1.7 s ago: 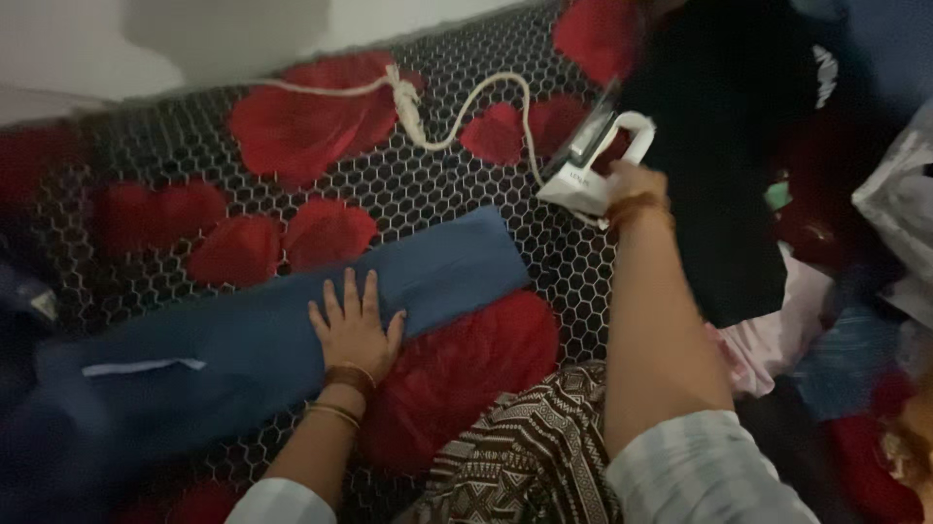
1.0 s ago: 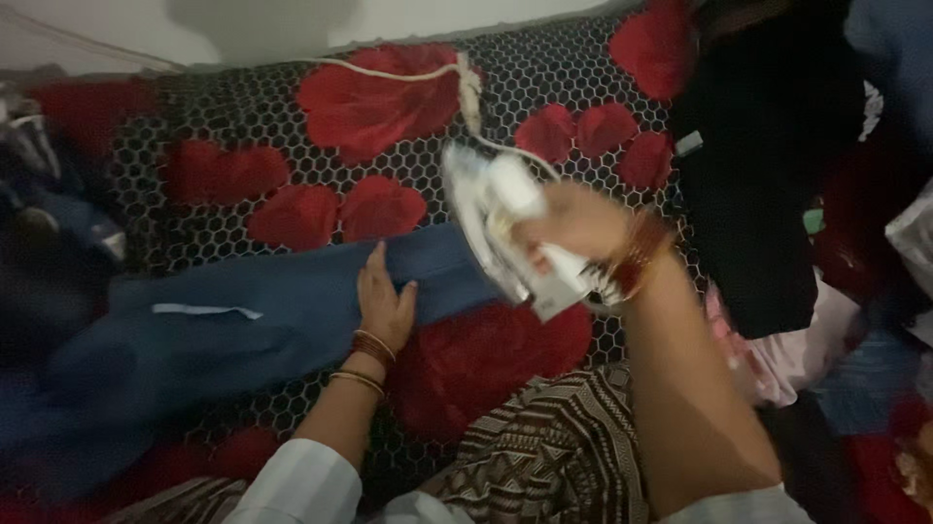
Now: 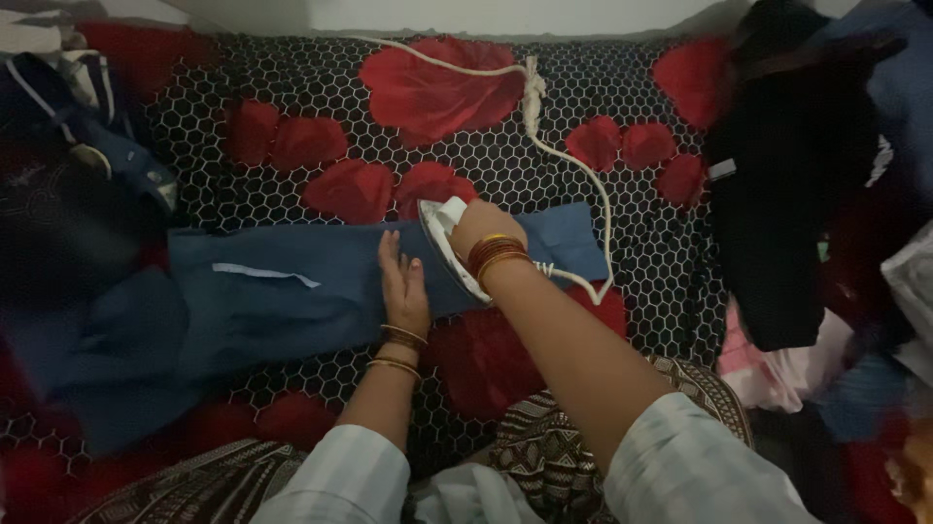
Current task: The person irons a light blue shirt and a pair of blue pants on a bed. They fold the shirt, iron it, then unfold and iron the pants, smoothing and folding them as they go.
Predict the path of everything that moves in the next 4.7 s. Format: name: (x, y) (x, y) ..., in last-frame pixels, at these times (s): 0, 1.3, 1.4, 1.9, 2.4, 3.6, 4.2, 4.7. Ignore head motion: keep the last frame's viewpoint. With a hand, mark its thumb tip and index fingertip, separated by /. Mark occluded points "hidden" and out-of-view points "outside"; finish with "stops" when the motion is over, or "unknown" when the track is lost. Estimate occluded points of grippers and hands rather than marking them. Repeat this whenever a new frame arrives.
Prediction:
white electric iron: (464, 247) (581, 266) (594, 267) (601, 254) (613, 239) (612, 244) (622, 230) (512, 277)
left hand: (413, 260)/(387, 231) (467, 281)/(441, 242) (468, 281)/(443, 243) (466, 285)/(443, 244) (464, 286)/(440, 246) (468, 288)/(444, 248) (466, 287)/(440, 248) (373, 275)/(365, 231)
right hand: (454, 230)/(470, 225) (589, 244)/(600, 239) (596, 249)/(613, 243) (592, 246)/(611, 246) (614, 215)/(629, 218) (607, 230)/(617, 221) (617, 209)/(641, 218) (520, 252)/(525, 241)

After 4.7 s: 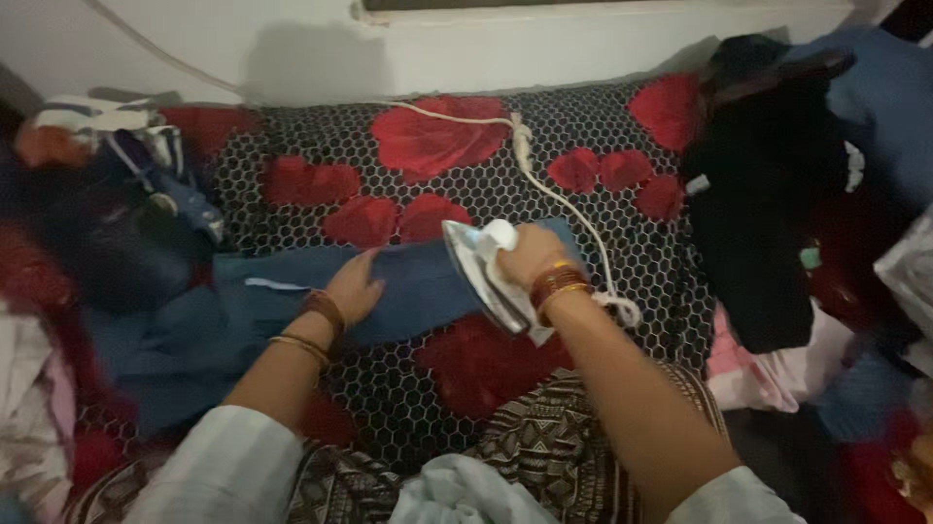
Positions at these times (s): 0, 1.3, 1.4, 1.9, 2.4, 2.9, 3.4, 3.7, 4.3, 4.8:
white electric iron: (496, 277) (405, 298) (409, 309) (398, 283) (400, 272) (486, 266) (570, 244) (592, 261) (431, 284) (365, 302)
right hand: (500, 253)/(507, 245) (386, 271)/(409, 273) (388, 282)/(413, 286) (386, 260)/(406, 256) (392, 251)/(406, 247) (470, 239)/(495, 243) (555, 208)/(582, 222) (583, 229)/(609, 235) (437, 280)/(440, 264) (358, 296)/(369, 282)

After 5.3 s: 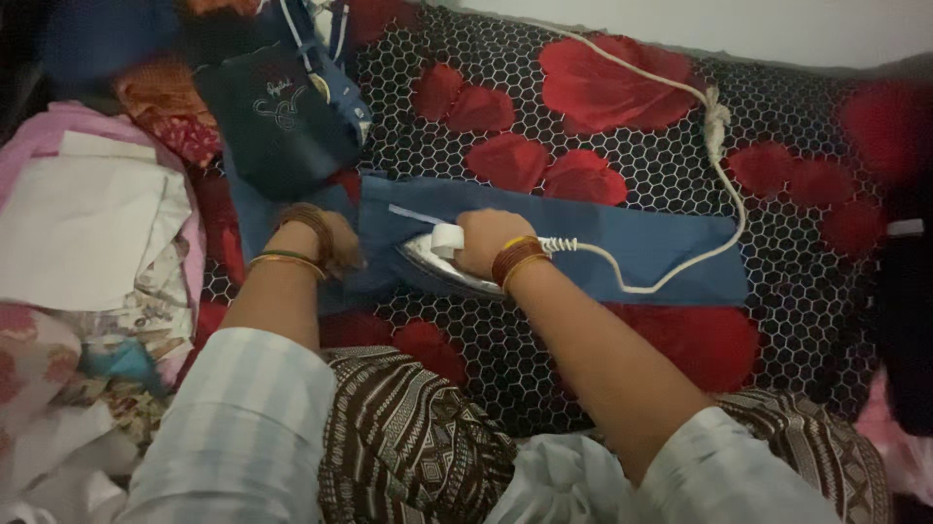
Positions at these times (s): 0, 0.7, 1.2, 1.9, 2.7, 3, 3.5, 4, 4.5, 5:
white electric iron: (459, 258) (440, 270) (439, 257) (456, 272) (458, 210) (450, 196) (450, 208) (456, 243) (459, 256) (505, 274)
left hand: (360, 266)/(343, 273) (361, 265)/(338, 267) (365, 262)/(338, 262) (373, 256)/(341, 254) (372, 195)/(360, 189) (366, 198)/(363, 201) (372, 194)/(363, 199) (362, 196)/(358, 196) (360, 194)/(355, 198) (354, 194)/(349, 195)
right hand: (447, 255)/(459, 242) (432, 273)/(440, 256) (421, 259)/(441, 244) (443, 276)/(460, 260) (444, 192)/(475, 190) (449, 177)/(464, 169) (448, 193)/(457, 185) (446, 241)/(458, 230) (447, 262)/(463, 249) (508, 281)/(510, 261)

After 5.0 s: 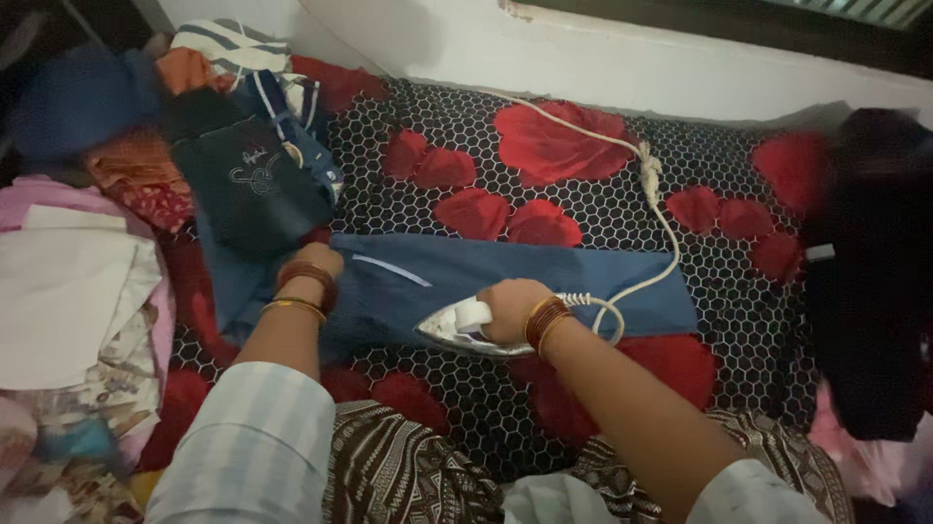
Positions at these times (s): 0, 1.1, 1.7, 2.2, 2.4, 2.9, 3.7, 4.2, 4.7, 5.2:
white electric iron: (478, 326) (641, 307) (625, 294) (651, 297) (670, 322) (819, 294) (796, 329) (782, 327) stops
blue pants: (411, 291) (411, 291) (411, 291) (411, 291) (411, 291) (411, 291) (411, 291) (415, 286) (427, 273) (391, 277)
left hand: (329, 255)/(323, 255) (463, 251)/(466, 217) (537, 311)/(527, 268) (537, 310)/(528, 270) (537, 315)/(527, 272) (640, 336)/(627, 293) (647, 319)/(640, 312) (624, 286)/(607, 281) (430, 211)/(420, 229) (144, 174)/(137, 204)
right hand: (482, 333)/(482, 313) (630, 296)/(652, 293) (628, 279)/(633, 278) (654, 280)/(661, 285) (680, 306)/(687, 305) (812, 293)/(831, 283) (734, 313)/(751, 305) (691, 302)/(695, 291) (588, 327)/(581, 316) (559, 335)/(552, 306)

